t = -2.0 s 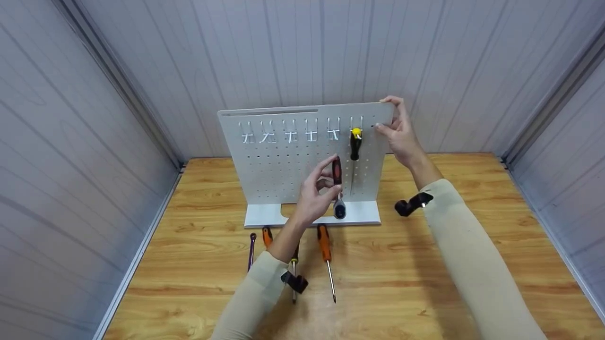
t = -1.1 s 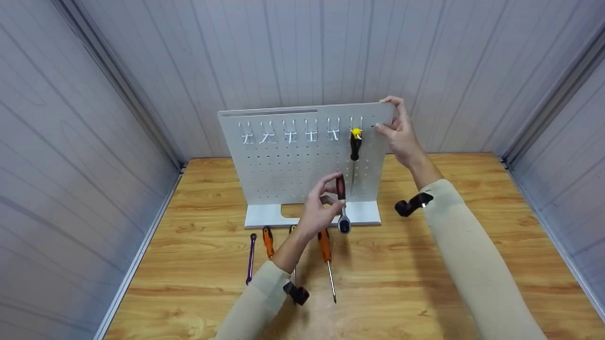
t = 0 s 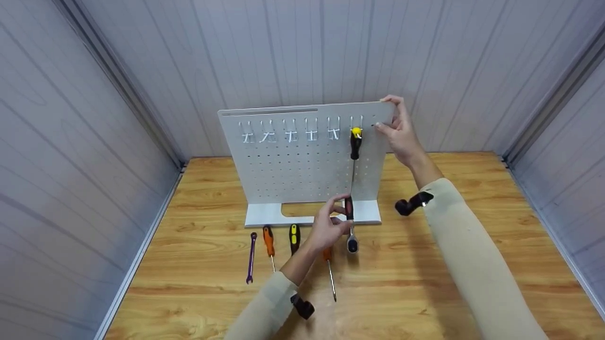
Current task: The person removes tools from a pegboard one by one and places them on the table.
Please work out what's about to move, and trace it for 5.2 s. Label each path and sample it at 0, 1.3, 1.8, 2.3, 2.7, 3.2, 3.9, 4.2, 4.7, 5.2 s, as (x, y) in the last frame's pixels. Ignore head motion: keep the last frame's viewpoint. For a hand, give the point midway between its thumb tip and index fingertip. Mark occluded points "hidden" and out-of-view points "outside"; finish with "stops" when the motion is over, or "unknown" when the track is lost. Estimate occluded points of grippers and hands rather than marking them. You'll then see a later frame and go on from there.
ratchet wrench with red and black handle: (351, 224) (353, 240) (354, 248) (355, 252) stops
left hand: (348, 207) (349, 224) (350, 232) (351, 235) (352, 235) (353, 235) (351, 232) (352, 222) (348, 200) (348, 178)

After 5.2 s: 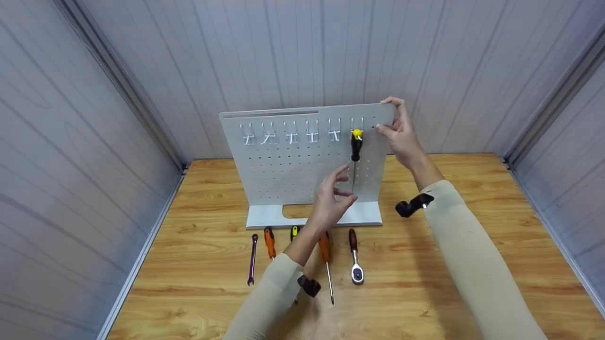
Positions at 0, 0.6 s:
left hand: (349, 180) (352, 162)

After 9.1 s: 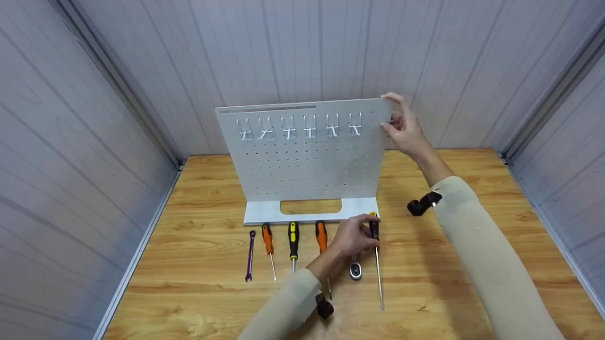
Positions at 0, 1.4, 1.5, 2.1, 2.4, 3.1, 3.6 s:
left hand: (377, 231) (376, 236) (376, 237) (375, 236) (375, 234) (365, 224) (347, 218)
right hand: (380, 109) (380, 109) (380, 109) (380, 108) (379, 107) (378, 114) (383, 139)

